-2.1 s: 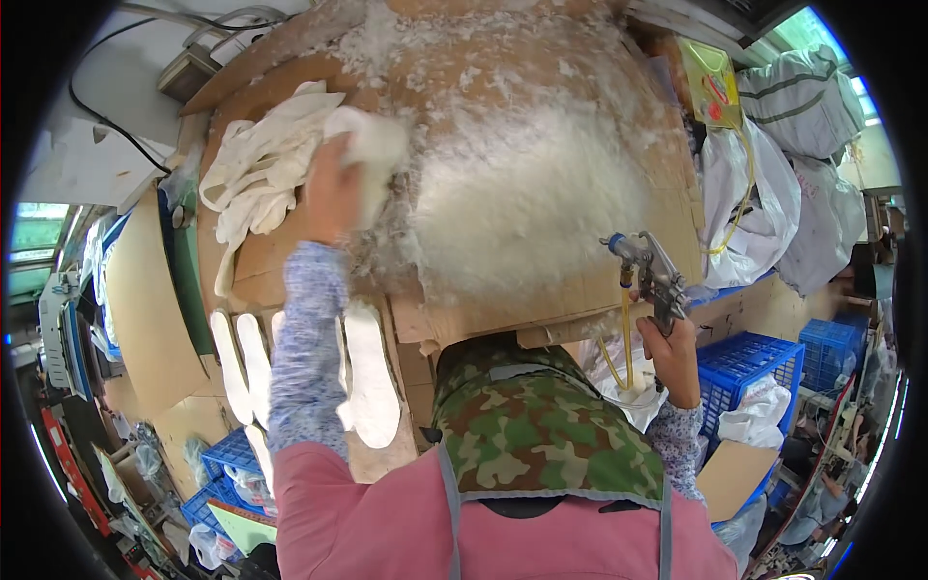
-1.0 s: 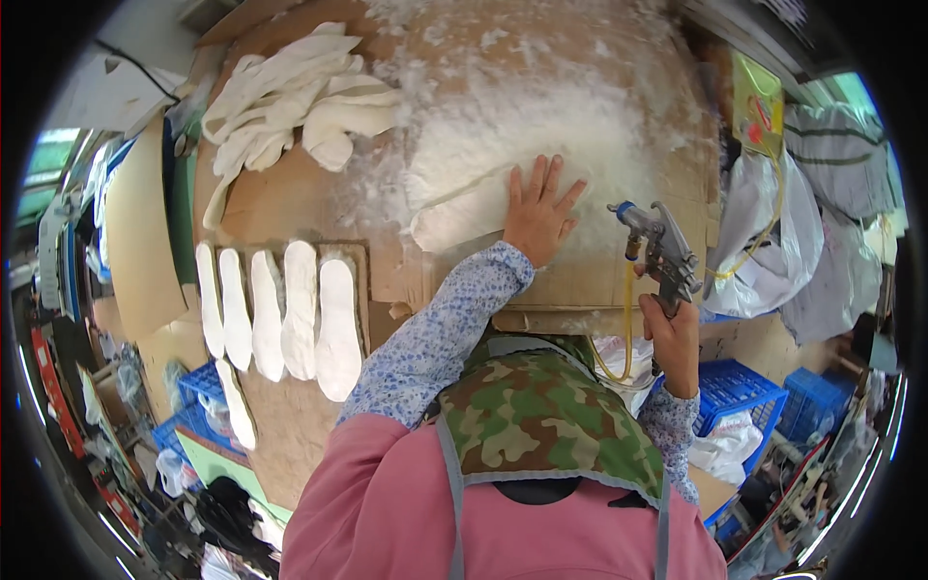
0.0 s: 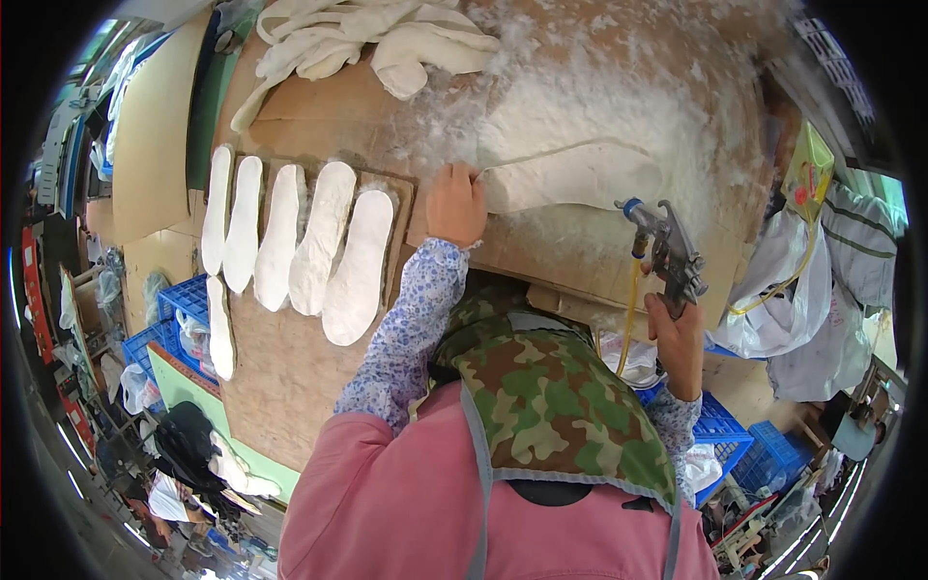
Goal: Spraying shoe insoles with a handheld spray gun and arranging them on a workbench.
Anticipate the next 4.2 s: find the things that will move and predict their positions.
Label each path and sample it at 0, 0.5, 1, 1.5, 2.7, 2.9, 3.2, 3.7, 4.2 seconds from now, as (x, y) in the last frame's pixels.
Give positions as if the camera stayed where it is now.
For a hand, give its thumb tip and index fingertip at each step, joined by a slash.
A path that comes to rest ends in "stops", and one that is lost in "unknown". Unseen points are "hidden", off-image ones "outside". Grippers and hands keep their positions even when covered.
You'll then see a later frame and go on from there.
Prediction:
metal spray gun with blue nozzle: (671, 254) (683, 258) (685, 247) (674, 251) (661, 255) (634, 248) (590, 246) (570, 251) (671, 257)
left hand: (475, 182)/(472, 172) (471, 181)/(472, 180) (582, 201)/(609, 185) (595, 215)/(620, 200) (550, 218)/(579, 195) (519, 223)/(547, 196) (489, 235)/(513, 200) (481, 245)/(500, 209) (478, 227)/(486, 198)
right hand: (650, 297)/(653, 281) (660, 299)/(664, 278) (660, 293)/(666, 279) (658, 291)/(669, 267) (649, 294)/(659, 271) (628, 291)/(635, 265) (593, 290)/(599, 261) (576, 296)/(580, 262) (656, 295)/(667, 269)

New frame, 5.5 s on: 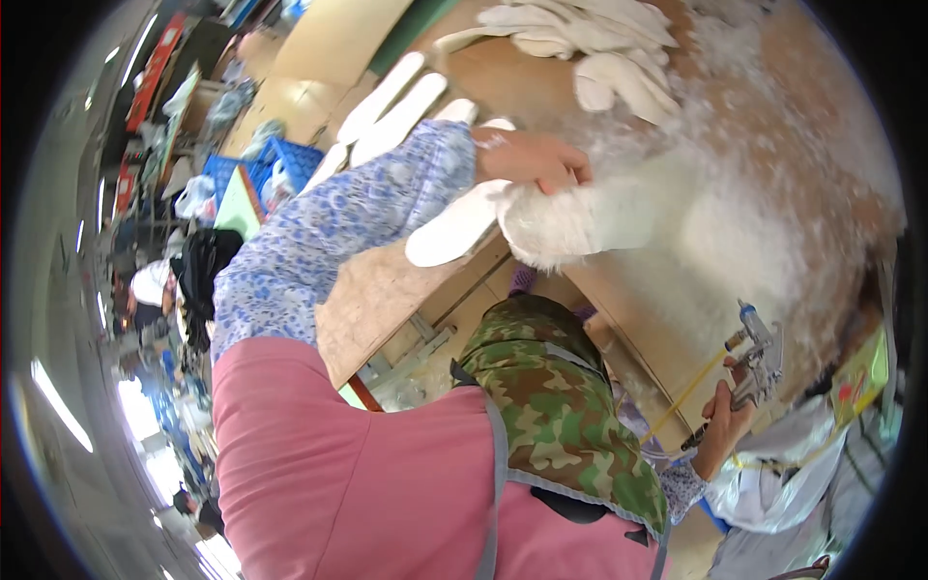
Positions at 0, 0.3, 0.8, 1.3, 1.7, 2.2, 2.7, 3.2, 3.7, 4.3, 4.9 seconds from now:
metal spray gun with blue nozzle: (758, 360) (742, 331) (717, 327) (709, 327) (722, 343) (718, 349) (722, 362) (725, 376) (733, 364) (730, 380) (732, 393)
white fabric insole: (594, 217) (382, 202) (307, 266) (299, 330) (297, 336) (272, 324) (338, 298) (350, 258) (354, 243) stops
white fabric insole: (621, 80) (621, 80) (621, 80) (621, 80) (621, 80) (621, 80) (621, 80) (621, 80) (621, 80) (621, 80) (676, 111)
left hand: (551, 191)/(573, 193) (330, 194)/(385, 165) (280, 277)/(308, 251) (265, 347)/(275, 335) (255, 335)/(266, 330) (239, 326)/(243, 324) (346, 257)/(346, 257) (414, 254)/(417, 247) (354, 287)/(357, 280) (411, 222)/(415, 229) (673, 148)/(698, 128)
right hand: (724, 383)/(732, 364) (714, 363)/(720, 338) (691, 371)/(696, 352) (690, 370)/(697, 350) (698, 382)/(706, 365) (691, 386)/(700, 373) (692, 403)/(701, 383) (692, 413)/(702, 389) (705, 401)/(713, 383) (705, 404)/(700, 418) (704, 413)/(710, 409)

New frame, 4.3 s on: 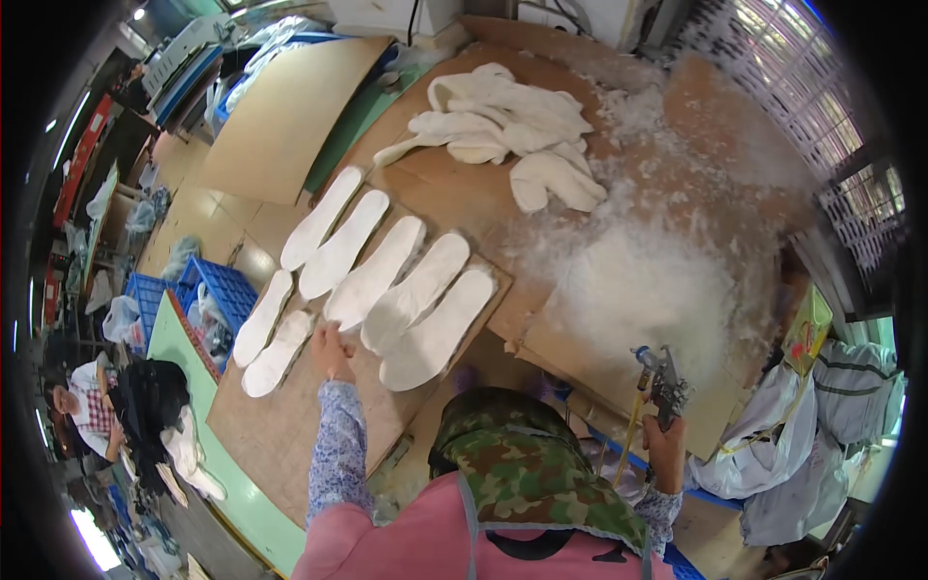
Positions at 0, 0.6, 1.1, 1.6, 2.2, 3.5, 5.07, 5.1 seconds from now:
metal spray gun with blue nozzle: (666, 386) (672, 396) (683, 402) (703, 409) (702, 416) (715, 375) (712, 366) (710, 367)
white fabric insole: (552, 177) (555, 173) (599, 126) (719, 201) (639, 291) (649, 300) stops
left hand: (333, 326)/(337, 332) (560, 205)/(580, 180) (587, 90)/(589, 85) (721, 147)/(727, 133) (560, 301)/(563, 274) (662, 330)/(682, 314) unknown
right hand: (649, 415)/(649, 428) (652, 423)/(656, 417) (662, 427)/(670, 416) (683, 437)/(694, 422) (680, 442)/(689, 426) (692, 402)/(699, 393) (693, 394)/(705, 380) (692, 395)/(703, 380)

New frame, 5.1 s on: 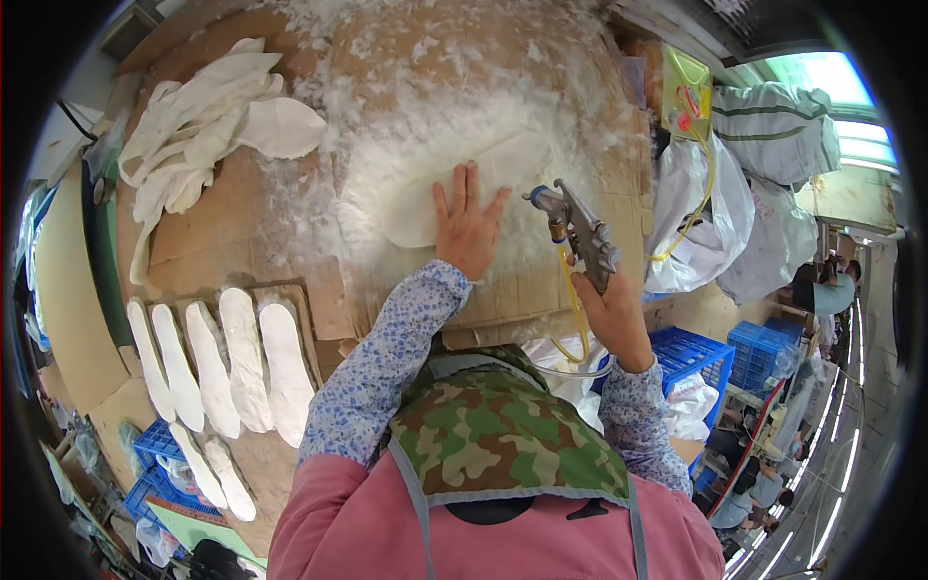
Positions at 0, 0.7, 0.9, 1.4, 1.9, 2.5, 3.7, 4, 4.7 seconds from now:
metal spray gun with blue nozzle: (583, 232) (571, 246) (541, 258) (488, 278) (556, 253) (568, 251) (594, 199) (513, 236) (496, 277)
white fabric insole: (467, 188) (467, 188) (467, 188) (467, 188) (467, 188) (467, 188) (255, 550) (269, 479) (259, 477)
right hand: (578, 279)/(583, 253) (568, 291)/(573, 263) (545, 302)/(548, 271) (504, 321)/(502, 287) (554, 297)/(560, 267) (569, 293)/(573, 265) (601, 251)/(589, 221) (539, 299)/(517, 272) (510, 328)/(502, 300)

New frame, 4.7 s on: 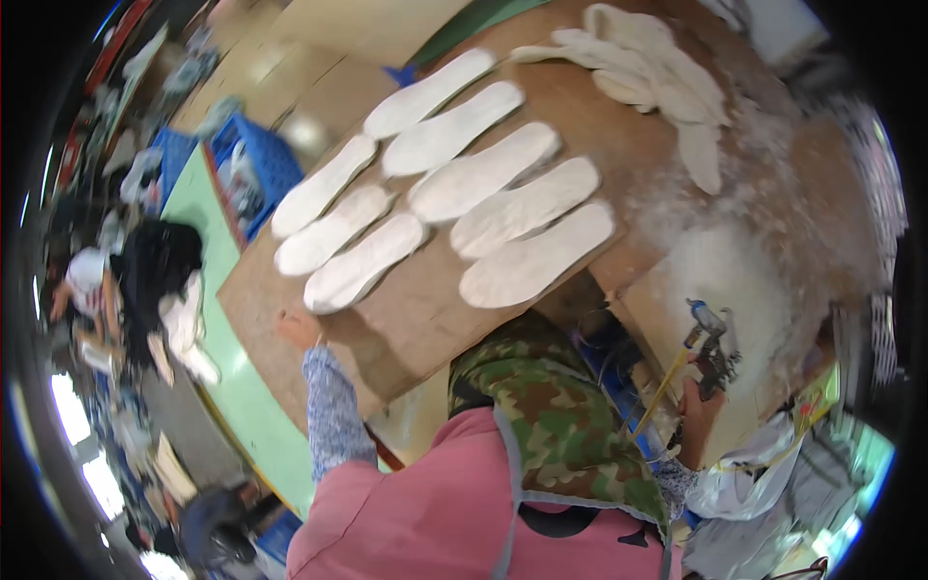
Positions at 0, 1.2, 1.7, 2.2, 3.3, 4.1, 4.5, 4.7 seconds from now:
metal spray gun with blue nozzle: (712, 349) (729, 403) (731, 412) (723, 436) (723, 443) (724, 422) (731, 423) (737, 426)
white fabric insole: (699, 149) (716, 126) (756, 251) (747, 314) (723, 323) stops
left hand: (292, 307)/(285, 308) (703, 109)/(720, 104) (775, 185)/(768, 200) (774, 334)/(768, 321) (746, 329)/(755, 328) (706, 349)/(722, 352) (709, 364)/(726, 367) (707, 367)/(726, 367)
right hand: (690, 380)/(696, 364) (705, 421)/(710, 416) (710, 429)/(718, 419) (702, 446)/(707, 441) (701, 448)/(703, 446) (707, 437)/(718, 429) (710, 435)/(723, 427) (717, 434)/(730, 428)

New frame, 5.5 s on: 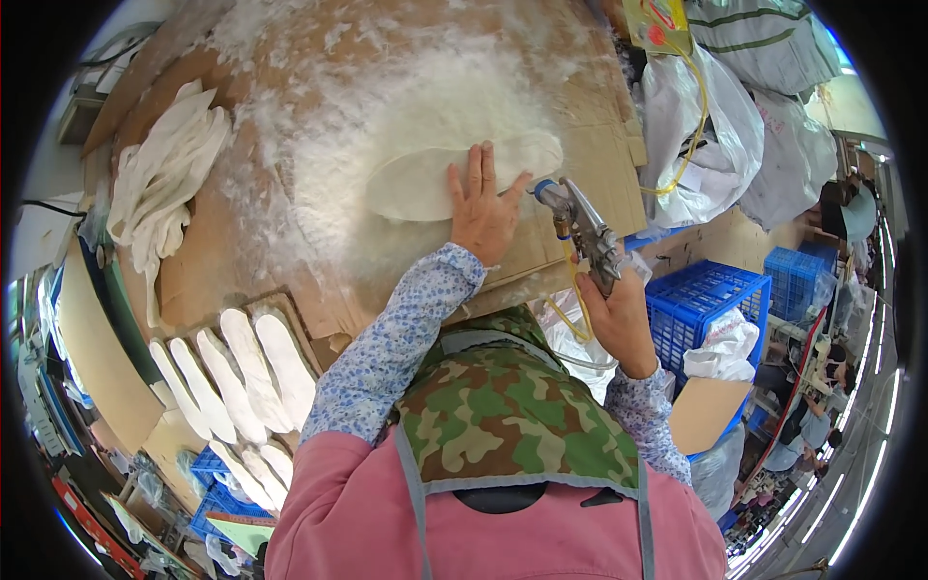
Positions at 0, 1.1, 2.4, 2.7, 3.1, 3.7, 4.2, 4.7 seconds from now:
metal spray gun with blue nozzle: (587, 231) (486, 252) (602, 240) (624, 224) (538, 262) (647, 190) (515, 183) (416, 272)
white fabric insole: (464, 175) (464, 175) (464, 175) (468, 171) (470, 173) (365, 197) (287, 460) (342, 449)
left hand: (513, 208)/(529, 175) (417, 259)/(414, 220) (369, 198)/(366, 168) (369, 197)/(366, 177) (379, 198)/(372, 181) (308, 219)/(308, 182) (290, 524)/(262, 500) (362, 497)/(352, 488)
right hand: (583, 277)/(587, 246) (506, 297)/(501, 261) (605, 284)/(606, 254) (619, 271)/(621, 245) (564, 301)/(560, 264) (633, 252)/(628, 219) (546, 238)/(523, 207) (464, 315)/(442, 284)

